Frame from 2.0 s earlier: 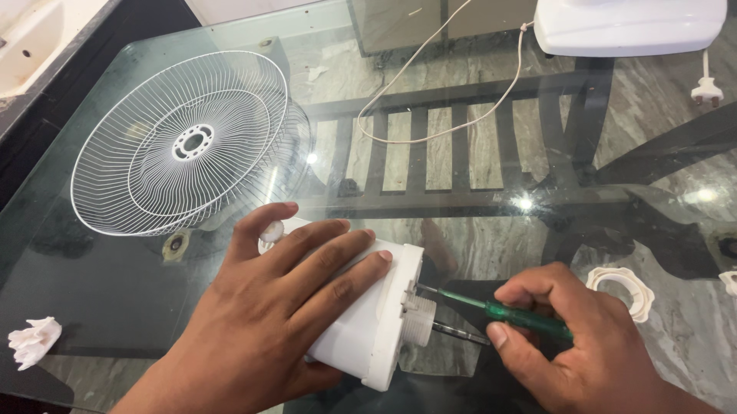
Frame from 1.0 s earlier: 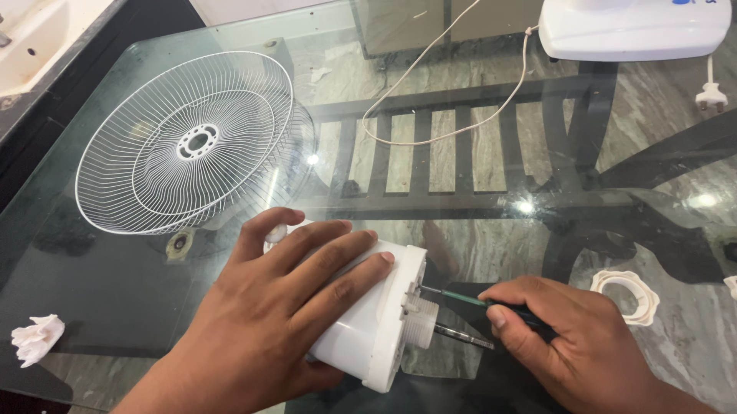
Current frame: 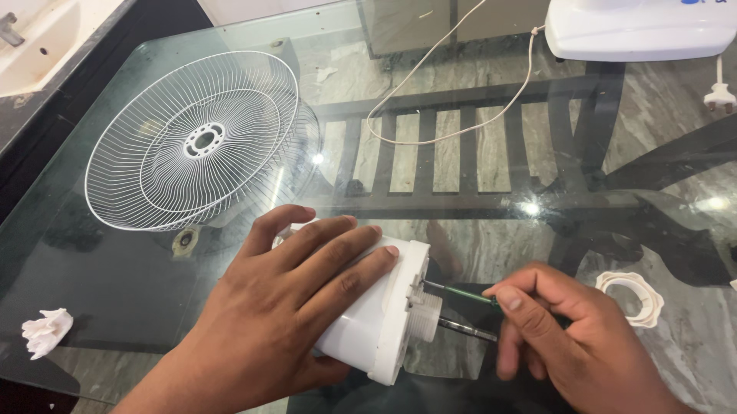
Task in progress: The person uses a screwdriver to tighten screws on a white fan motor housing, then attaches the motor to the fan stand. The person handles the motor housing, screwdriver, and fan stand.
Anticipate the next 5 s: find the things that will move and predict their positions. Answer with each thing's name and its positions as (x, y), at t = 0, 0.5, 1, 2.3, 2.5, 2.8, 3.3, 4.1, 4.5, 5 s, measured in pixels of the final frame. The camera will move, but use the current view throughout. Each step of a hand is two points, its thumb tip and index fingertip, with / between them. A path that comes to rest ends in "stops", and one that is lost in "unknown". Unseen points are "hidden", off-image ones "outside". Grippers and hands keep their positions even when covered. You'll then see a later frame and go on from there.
white fan motor housing: (362, 307) (355, 307) (353, 300) (395, 303) (396, 304) (397, 305) (395, 310) (397, 309) (392, 302) (354, 270)
green screwdriver: (500, 302) (502, 303) (496, 304) (500, 270) (499, 270) (497, 283) (496, 299) (493, 301) (492, 301) (523, 301)
left hand: (349, 369)/(392, 251) (351, 369)/(387, 254) (348, 357)/(373, 245) (380, 366)/(340, 222) (352, 337)/(365, 244) (370, 294)/(388, 264) (358, 271)/(368, 285) (363, 263)/(367, 287) (346, 252)/(362, 272) (311, 199)/(328, 220)
right hand: (510, 299)/(504, 304) (496, 320)/(501, 297) (499, 303)/(492, 311) (464, 369)/(476, 278) (462, 370)/(483, 283) (465, 362)/(480, 286) (472, 364)/(473, 296) (476, 369)/(470, 297) (494, 352)/(479, 304) (482, 373)/(498, 278)

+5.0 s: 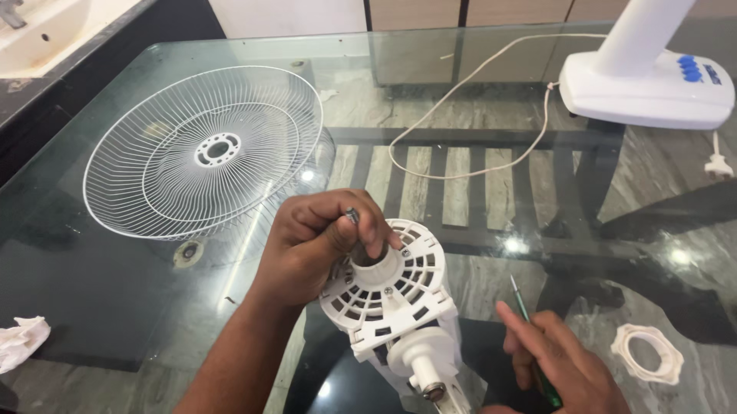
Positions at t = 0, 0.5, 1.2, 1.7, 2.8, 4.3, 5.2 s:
white fan motor housing: (389, 294) (365, 321) (432, 330) (438, 330) (430, 320) (421, 267) (421, 267)
green screwdriver: (531, 336) (554, 253) (475, 253) (476, 249) (495, 250) (555, 180) (491, 195)
left hand: (353, 221)/(364, 242) (359, 256)/(374, 273) (399, 271)/(413, 242) (376, 241)/(394, 223) (386, 326)/(446, 238) (355, 239)/(384, 174) (478, 176)/(520, 138)
right hand: (487, 407)/(507, 312) (519, 304)/(507, 281) (478, 326)/(481, 298) (487, 321)/(495, 295) (494, 361)/(474, 258) (536, 191)/(503, 162) (484, 228)/(485, 201)

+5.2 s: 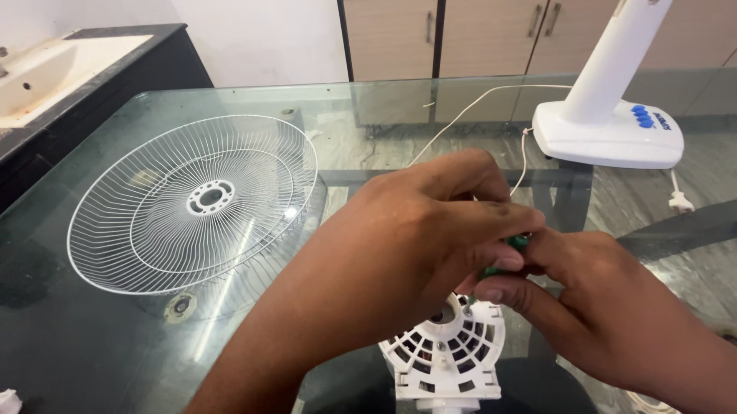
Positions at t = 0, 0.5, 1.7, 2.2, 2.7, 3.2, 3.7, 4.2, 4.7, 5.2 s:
green screwdriver: (497, 262) (489, 271) (490, 276) (487, 272) (486, 275) (485, 275) (489, 267) (472, 273) (482, 277) (496, 271)
left hand: (493, 255)/(529, 218) (528, 265)/(515, 233) (522, 276)/(507, 243) (517, 273)/(504, 239) (523, 272)/(505, 243) (511, 271)/(502, 244) (523, 281)/(488, 248) (455, 260)/(500, 248) (488, 257)/(527, 254) (489, 264)/(526, 247)
right hand: (489, 289)/(486, 261) (498, 298)/(488, 275) (503, 298)/(493, 269) (501, 301)/(494, 278) (499, 301)/(493, 280) (495, 297)/(490, 272) (498, 295)/(474, 261) (470, 291)/(449, 260) (474, 304)/(478, 276) (479, 300)/(472, 267)

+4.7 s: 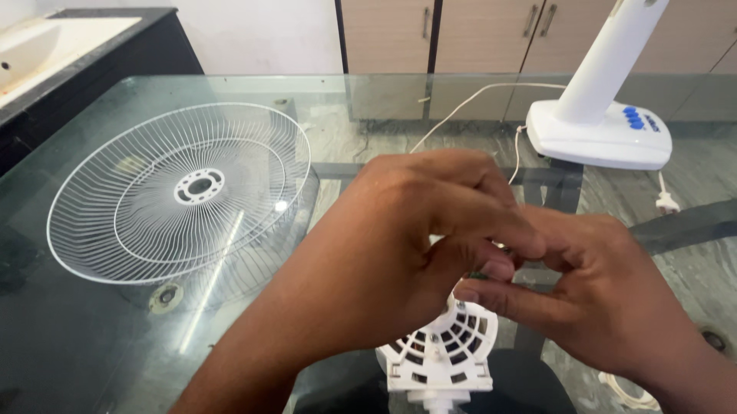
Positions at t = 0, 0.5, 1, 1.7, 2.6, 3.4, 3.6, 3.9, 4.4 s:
green screwdriver: (484, 269) (499, 264) (482, 276) (483, 266) (483, 272) (510, 274) (510, 269) (502, 257) (508, 265)
left hand: (494, 248)/(535, 245) (494, 256)/(534, 239) (487, 248)/(546, 250) (475, 259)/(538, 240) (503, 267)/(530, 246) (515, 290)/(555, 256) (496, 278)/(571, 259) (547, 289)/(557, 249) (490, 264)/(555, 256)
right hand: (472, 296)/(478, 269) (479, 293)/(472, 259) (483, 296)/(479, 271) (487, 296)/(472, 258) (464, 306)/(461, 266) (482, 308)/(471, 255) (497, 304)/(474, 267) (473, 305)/(460, 260) (490, 300)/(469, 260)

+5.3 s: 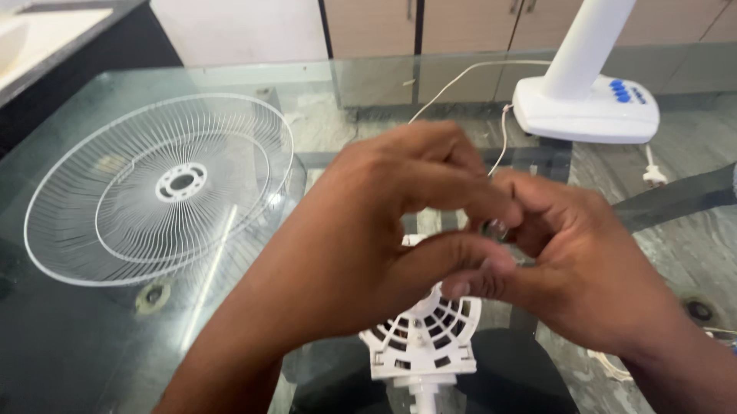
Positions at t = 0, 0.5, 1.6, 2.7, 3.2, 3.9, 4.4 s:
white fan motor housing: (423, 322) (423, 322) (423, 322) (423, 322) (398, 326) (426, 329) (391, 316)
green screwdriver: (488, 241) (470, 236) (457, 260) (540, 208) outside outside outside
left hand: (505, 263)/(512, 223) (440, 220)/(520, 196) (469, 249)/(511, 232) (506, 275)/(504, 134) (335, 331)/(361, 254) outside/(369, 243) (398, 402)/(331, 230)
right hand: (460, 270)/(462, 234) (468, 269)/(459, 227) (452, 291)/(463, 250) (503, 245)/(491, 216) outside outside (622, 405)/(612, 369)

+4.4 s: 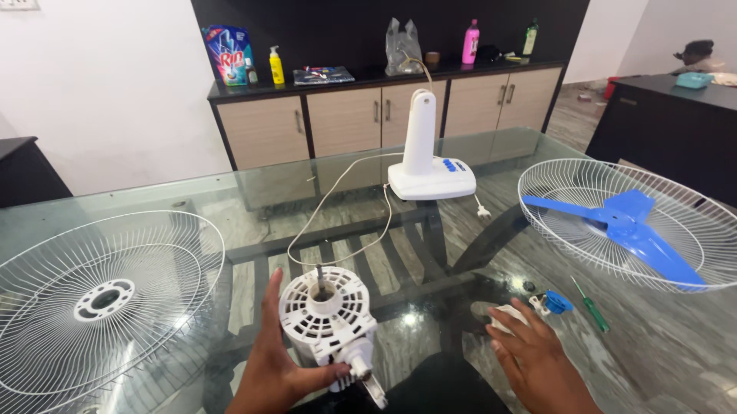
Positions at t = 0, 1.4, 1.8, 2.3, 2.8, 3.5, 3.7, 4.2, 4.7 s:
white fan motor housing: (328, 320) (248, 287) (253, 284) (232, 282) (197, 289) (185, 286) (186, 281) (200, 286) (207, 290)
white fan stand with blue buttons: (424, 166) (424, 166) (430, 161) (397, 193) (384, 208) (391, 215) (391, 215) (387, 221) (385, 220)
left hand: (344, 372)/(275, 273) (272, 317)/(226, 267) (268, 310)/(234, 255) (269, 288)/(208, 247) (231, 290)/(158, 270) (233, 295)/(132, 276) (233, 294)/(128, 276) (246, 295)/(137, 280) (251, 301)/(154, 285)
right hand: (496, 348)/(487, 329) (411, 192)/(425, 181) (407, 140)/(446, 121) (367, 195)/(387, 157) (339, 244)/(342, 198) (338, 259)/(323, 214) (339, 261)/(318, 219) (335, 265)/(308, 230) (330, 265)/(304, 232)

